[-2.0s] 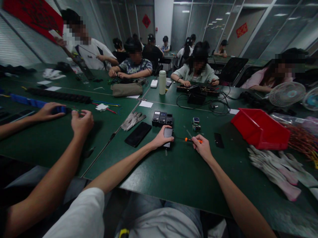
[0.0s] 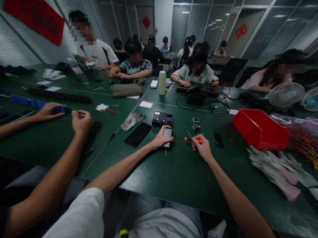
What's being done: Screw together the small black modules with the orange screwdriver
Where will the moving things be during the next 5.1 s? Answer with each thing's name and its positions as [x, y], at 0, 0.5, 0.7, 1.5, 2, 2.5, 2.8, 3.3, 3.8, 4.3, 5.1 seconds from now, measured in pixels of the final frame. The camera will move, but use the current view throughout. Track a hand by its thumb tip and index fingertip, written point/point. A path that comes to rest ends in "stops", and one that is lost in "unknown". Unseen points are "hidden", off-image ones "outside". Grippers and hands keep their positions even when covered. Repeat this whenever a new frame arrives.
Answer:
small black module: [167, 138] [167, 137] [167, 138] [173, 139] [175, 140] [177, 141] [177, 141] [177, 143] [177, 142] [176, 142] [178, 140]
left hand: [174, 139]/[171, 128] [173, 138]/[170, 128] [171, 137]/[170, 129] [176, 142]/[177, 134] [178, 145]/[180, 136] [180, 149]/[180, 135] [180, 149]/[180, 137] [181, 150]/[182, 138] [181, 149]/[182, 137] [181, 151]/[179, 140] [181, 149]/[177, 135]
right hand: [194, 139]/[194, 140] [197, 136]/[197, 136] [191, 140]/[193, 138] [189, 143]/[188, 141] [185, 144]/[185, 135] [182, 146]/[184, 136] [181, 146]/[183, 136] [180, 147]/[182, 137] [180, 146]/[182, 137] [181, 147]/[181, 135] [184, 145]/[193, 132]

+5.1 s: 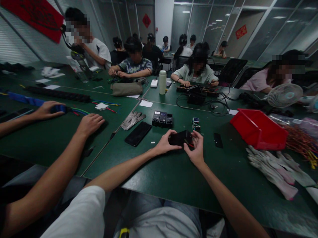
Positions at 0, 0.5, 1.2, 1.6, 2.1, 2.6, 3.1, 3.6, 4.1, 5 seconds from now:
left hand: [181, 148]/[178, 135] [180, 145]/[177, 133] [180, 151]/[181, 136] [181, 152]/[181, 136] [182, 151]/[182, 135] [182, 149]/[183, 134] [181, 148]/[182, 134] [180, 147]/[181, 133] [173, 133]/[175, 131] [179, 146]/[180, 137]
right hand: [185, 144]/[193, 131] [180, 146]/[182, 136] [179, 149]/[182, 135] [179, 150]/[182, 137] [181, 149]/[183, 136] [182, 146]/[183, 134] [183, 146]/[184, 134] [181, 146]/[183, 133] [176, 150]/[180, 134] [189, 144]/[187, 133]

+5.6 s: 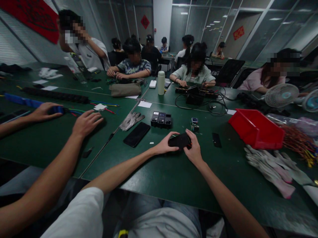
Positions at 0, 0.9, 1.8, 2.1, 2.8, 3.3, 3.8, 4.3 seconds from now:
small black module: [179, 141] [172, 137] [167, 133] stops
orange screwdriver: hidden [184, 141] [190, 138] [188, 141] [188, 142] [188, 142] [188, 141] [189, 140]
left hand: [179, 149]/[181, 135] [174, 137]/[172, 127] [172, 133]/[167, 123] [172, 135]/[168, 123] stops
right hand: [186, 144]/[186, 131] [184, 145]/[185, 141] [191, 140]/[191, 137] [187, 141]/[187, 141] [190, 140]/[189, 144] [190, 140]/[190, 145] [190, 140]/[189, 145] [192, 136]/[192, 138]

